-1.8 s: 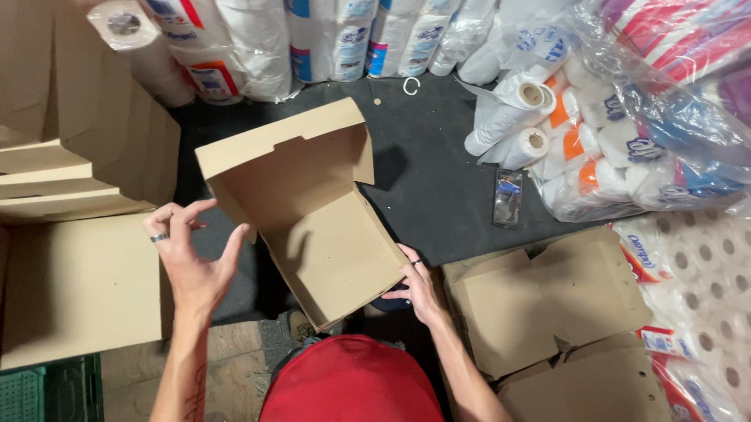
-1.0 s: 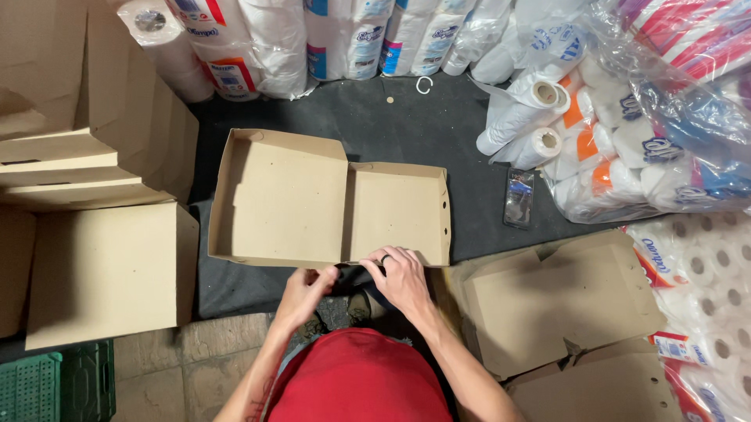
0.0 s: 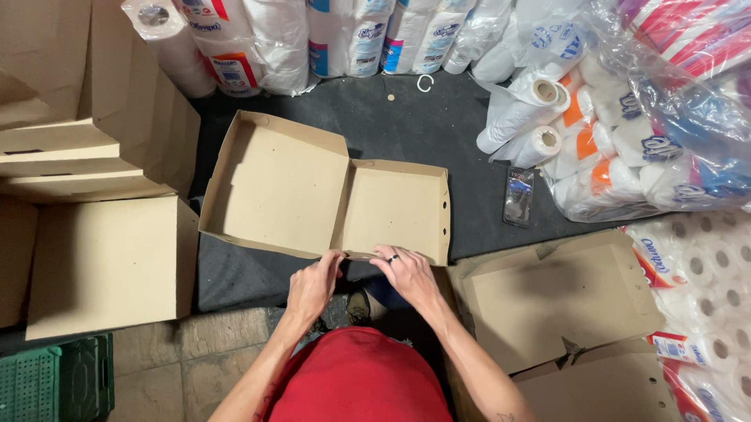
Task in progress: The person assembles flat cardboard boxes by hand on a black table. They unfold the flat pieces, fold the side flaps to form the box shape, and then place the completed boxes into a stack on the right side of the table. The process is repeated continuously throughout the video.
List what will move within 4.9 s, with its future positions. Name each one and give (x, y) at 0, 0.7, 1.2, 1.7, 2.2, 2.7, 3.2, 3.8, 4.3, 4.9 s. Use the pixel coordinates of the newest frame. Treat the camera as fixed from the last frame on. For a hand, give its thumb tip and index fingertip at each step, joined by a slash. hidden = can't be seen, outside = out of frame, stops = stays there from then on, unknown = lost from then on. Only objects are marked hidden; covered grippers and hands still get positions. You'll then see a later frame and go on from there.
brown cardboard clamshell box: (334, 199) (380, 194) (384, 198) (377, 206) (368, 187) (360, 175) (360, 174) (352, 195) (352, 195) (359, 197)
left hand: (340, 266)/(343, 261) (296, 273)/(291, 256) (298, 276)/(297, 257) (263, 267)/(279, 254) (333, 254)/(330, 234) (366, 246)/(358, 239) (362, 244)/(357, 239) (320, 250)/(317, 248) (320, 246)/(317, 248) (273, 236)/(267, 223)
right hand: (376, 260)/(378, 255) (387, 257)/(383, 257) (312, 259)/(321, 261) (348, 275)/(340, 281) (435, 234)/(424, 232) (419, 264)/(421, 260) (430, 260)/(433, 259) (359, 248)/(366, 248) (336, 245)/(341, 243) (402, 258)/(402, 275)

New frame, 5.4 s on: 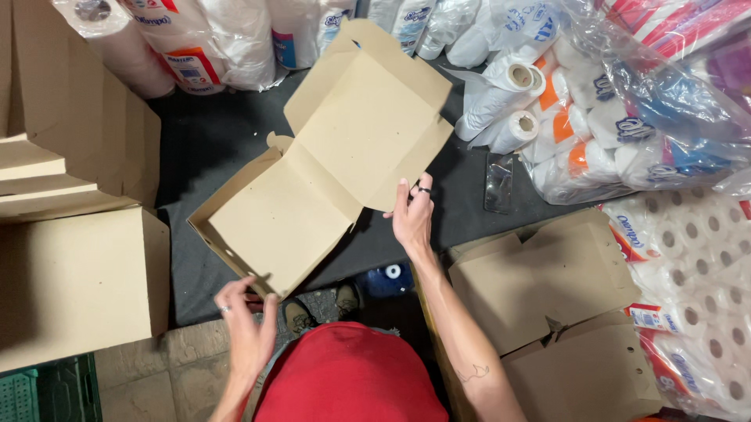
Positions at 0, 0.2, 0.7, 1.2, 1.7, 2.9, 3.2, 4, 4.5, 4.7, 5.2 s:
brown cardboard clamshell box: (322, 176) (307, 158) (291, 128) (293, 130) (293, 129) (331, 201) (404, 266) (537, 280) (534, 277) (540, 285) (540, 285)
brown cardboard clamshell box: (77, 285) (77, 285) (77, 285) (77, 285) (77, 285) (77, 285) (77, 285) (77, 285) (77, 285) (77, 285) (74, 303)
left hand: (270, 301)/(252, 276) (323, 307)/(310, 277) (302, 270)/(296, 247) (291, 264)/(282, 255) (272, 262)/(275, 243) (435, 328)/(446, 311) (394, 319)/(407, 295) (344, 303)/(352, 290) (231, 284)/(236, 288) (172, 169)/(170, 187) (105, 352)/(105, 356)
right hand: (405, 181)/(410, 183) (385, 154)/(392, 137) (344, 247)/(350, 238) (345, 244)/(342, 241) (344, 246)/(348, 244) (363, 277)/(332, 290) (473, 336)/(461, 351) (499, 340)/(521, 336) (498, 330)/(516, 336) (450, 306)/(467, 295) (328, 294)/(325, 285)

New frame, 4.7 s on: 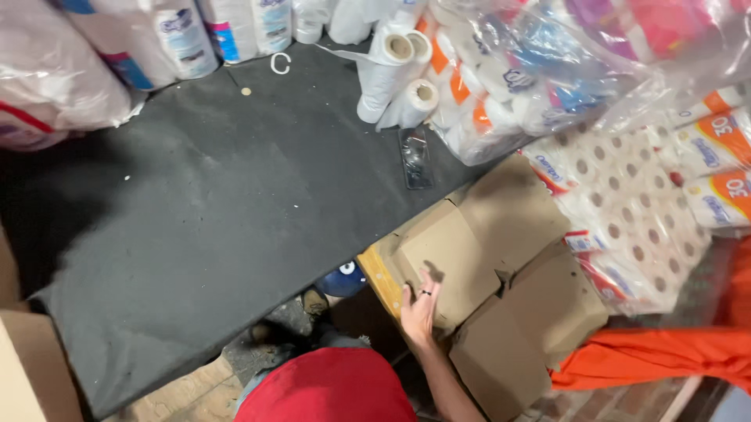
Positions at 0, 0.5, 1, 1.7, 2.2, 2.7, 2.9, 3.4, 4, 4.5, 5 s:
brown cardboard clamshell box: (29, 369) outside (199, 301) (253, 250) (208, 213) (233, 205) (244, 209) (247, 207) (284, 194) (294, 187) (296, 188)
left hand: (53, 236)/(59, 255) outside (219, 357)/(229, 355) (238, 360)/(236, 334) (147, 284)/(41, 293) (191, 269)/(207, 265) (204, 285)/(244, 285) (271, 298)/(269, 270) (243, 319)/(245, 304) (210, 330)/(189, 310) (183, 321)/(187, 315)
right hand: (407, 286)/(420, 271) (272, 324)/(266, 315) (246, 357)/(259, 277) (294, 290)/(311, 264) (333, 245)/(324, 219) (326, 230)/(327, 207) (286, 284)/(294, 271) (287, 272)/(294, 271) (339, 236)/(335, 244) (224, 301)/(231, 294) (220, 296)/(229, 290)

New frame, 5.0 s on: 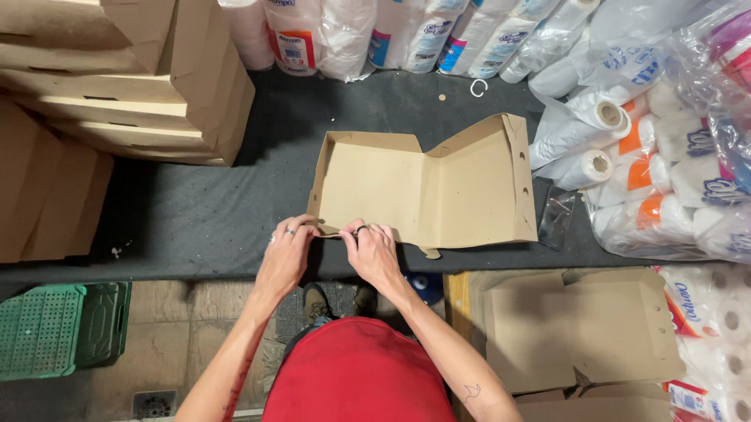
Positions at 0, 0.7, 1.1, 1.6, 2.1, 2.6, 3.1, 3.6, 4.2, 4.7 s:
brown cardboard clamshell box: (425, 190) (400, 186) (392, 170) (392, 172) (378, 184) (372, 184) (377, 185) (379, 167) (359, 135) (370, 138)
left hand: (311, 238)/(315, 236) (325, 229)/(346, 214) (387, 245)/(378, 232) (386, 244)/(379, 236) (342, 235)/(344, 233) (339, 231)/(338, 229) (271, 220)/(259, 197) (340, 294)/(319, 264) (332, 276)/(357, 254) (333, 255)/(333, 248)
right hand: (342, 236)/(348, 237) (447, 260)/(441, 260) (421, 278)/(432, 273) (448, 271)/(450, 270) (417, 247)/(422, 247) (357, 235)/(358, 234) (438, 247)/(426, 264) (466, 177)/(473, 170) (520, 241)/(555, 237) (523, 240)/(559, 240)

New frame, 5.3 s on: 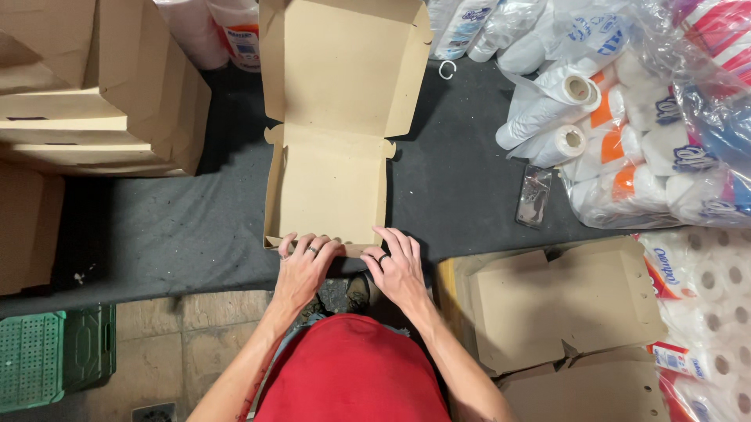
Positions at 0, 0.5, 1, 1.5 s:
brown cardboard clamshell box: (336, 134) (334, 135) (334, 137) (332, 151)
left hand: (340, 251)/(341, 244) (316, 255)/(324, 246) (300, 265)/(315, 255) (272, 265)/(287, 254)
right hand: (358, 261)/(365, 250) (398, 253)/(401, 251) (321, 253)/(322, 250) (366, 275)/(364, 280)

